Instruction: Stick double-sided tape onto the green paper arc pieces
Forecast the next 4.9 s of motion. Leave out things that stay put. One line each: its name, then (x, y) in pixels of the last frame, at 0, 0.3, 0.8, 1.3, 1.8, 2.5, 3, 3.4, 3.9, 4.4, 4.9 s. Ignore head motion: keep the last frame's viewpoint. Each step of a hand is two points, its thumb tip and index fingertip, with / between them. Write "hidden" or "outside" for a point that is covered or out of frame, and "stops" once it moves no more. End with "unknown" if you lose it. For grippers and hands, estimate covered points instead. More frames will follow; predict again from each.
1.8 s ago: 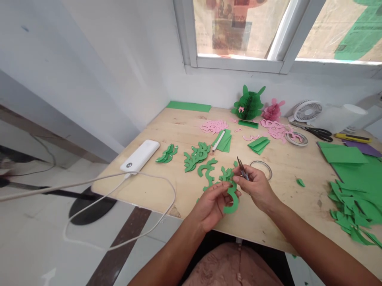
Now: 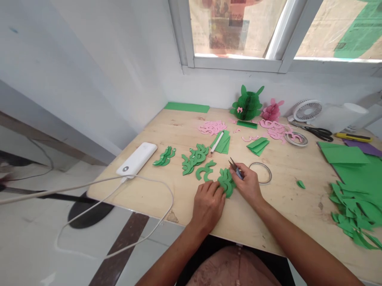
green paper arc cutout: (204, 169) (204, 169) (205, 169) (211, 171) (218, 183) stops
green paper arc cutout: (189, 164) (189, 164) (189, 164) (189, 164) (189, 164) (189, 164) (189, 164) (190, 162) (189, 167) (190, 175) (172, 176)
stack of green paper arc cutouts: (193, 160) (193, 160) (193, 160) (193, 160) (193, 160) (193, 160) (193, 160) (194, 159) (194, 164) (194, 173) (199, 178)
left hand: (223, 194)/(226, 192) (220, 192)/(224, 189) (202, 173)/(198, 172) (224, 188)/(224, 188) (207, 176)/(205, 175) (205, 175)/(207, 174) (196, 173)/(195, 170) (184, 173)/(186, 169) (181, 176)/(177, 170) (183, 186)/(184, 176) (168, 183)/(171, 176)

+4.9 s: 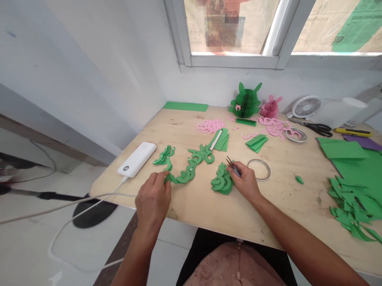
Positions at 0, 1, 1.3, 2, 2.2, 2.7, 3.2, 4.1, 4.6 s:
small thread snips with blue handle: (235, 167) (234, 169) (234, 169) (235, 168) (235, 167) (235, 168) (234, 168) (231, 175) (235, 169)
green paper arc cutout: (171, 174) (216, 177) (217, 179) (218, 179) (217, 179) (217, 179) (217, 179) hidden hidden
stack of green paper arc cutouts: (187, 174) (187, 174) (187, 174) (187, 174) (187, 174) (195, 178) (192, 177) (211, 186) (211, 185)
left hand: (167, 181)/(170, 174) (211, 181)/(208, 176) (211, 179)/(207, 175) (213, 188)/(217, 186) (194, 186)/(195, 183) (194, 190)/(195, 192) (185, 181)/(185, 182) (202, 189)/(203, 191) (203, 190)/(205, 193)
right hand: (230, 170)/(227, 168) (229, 171)/(225, 169) (228, 172)/(225, 169) (230, 170)/(227, 168) (230, 170)/(227, 169) (229, 170)/(227, 170) (229, 170)/(226, 170) (222, 178)/(219, 172) (226, 173)/(224, 167)

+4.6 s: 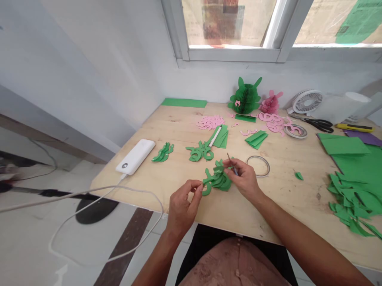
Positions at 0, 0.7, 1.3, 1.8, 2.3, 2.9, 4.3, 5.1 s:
small thread snips with blue handle: (233, 166) (232, 171) (235, 166) (235, 164) (234, 166) (238, 162) (246, 156) (244, 156)
stack of green paper arc cutouts: (209, 182) (190, 176) (193, 176) (197, 177) (211, 180) (219, 179) (222, 174) (222, 173)
left hand: (201, 187)/(203, 190) (182, 186)/(182, 185) (186, 185)/(187, 186) (189, 190)/(192, 186) (205, 193)/(210, 191) (215, 193)/(215, 186) (206, 182)/(207, 176) (206, 183)/(209, 176)
right hand: (225, 170)/(223, 164) (224, 173)/(221, 168) (226, 168)/(223, 166) (226, 166)/(224, 167) (223, 170)/(221, 167) (227, 167)/(225, 165) (235, 159)/(234, 157) (234, 160)/(233, 158)

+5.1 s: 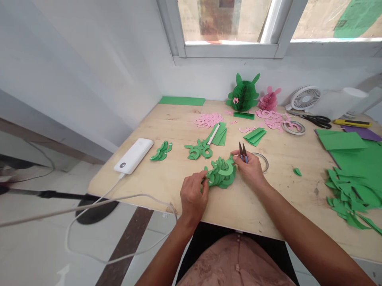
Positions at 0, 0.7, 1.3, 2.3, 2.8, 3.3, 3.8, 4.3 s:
small thread snips with blue handle: (243, 153) (242, 154) (241, 155) (236, 160) (231, 164) stops
small green paper arc piece: (204, 182) (169, 159) stops
left hand: (204, 180)/(208, 174) (163, 163)/(166, 160) (180, 168)/(182, 162) (221, 182)/(222, 179) (221, 180)/(220, 175) (219, 177)/(218, 174) (215, 174)/(214, 172) (213, 177)/(212, 173)
right hand: (233, 157)/(231, 155) (232, 157)/(231, 156) (231, 158)/(230, 157) (227, 163)/(225, 160) (222, 168)/(222, 161) stops

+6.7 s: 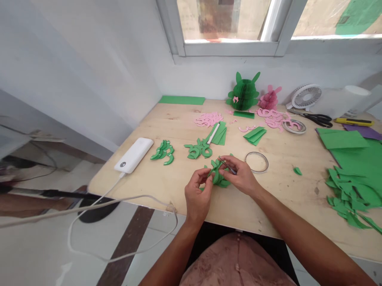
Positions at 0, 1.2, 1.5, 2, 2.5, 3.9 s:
left hand: (213, 177)/(211, 171) (215, 175)/(213, 167) (214, 175)/(216, 165) (217, 171)/(218, 170) (219, 172)/(219, 167) (215, 161)/(212, 156)

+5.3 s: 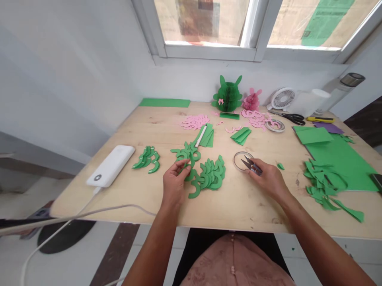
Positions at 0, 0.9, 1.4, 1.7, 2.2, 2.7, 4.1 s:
small thread snips with blue handle: (252, 165) (257, 173) (257, 174) (262, 179) stops
left hand: (193, 167)/(188, 161) (198, 164)/(194, 158) stops
right hand: (248, 170)/(247, 163) (254, 176)/(257, 172) (258, 168)/(256, 168) (256, 167)/(253, 168) (255, 164)/(255, 169) (254, 163)/(254, 167) (251, 162)/(253, 166)

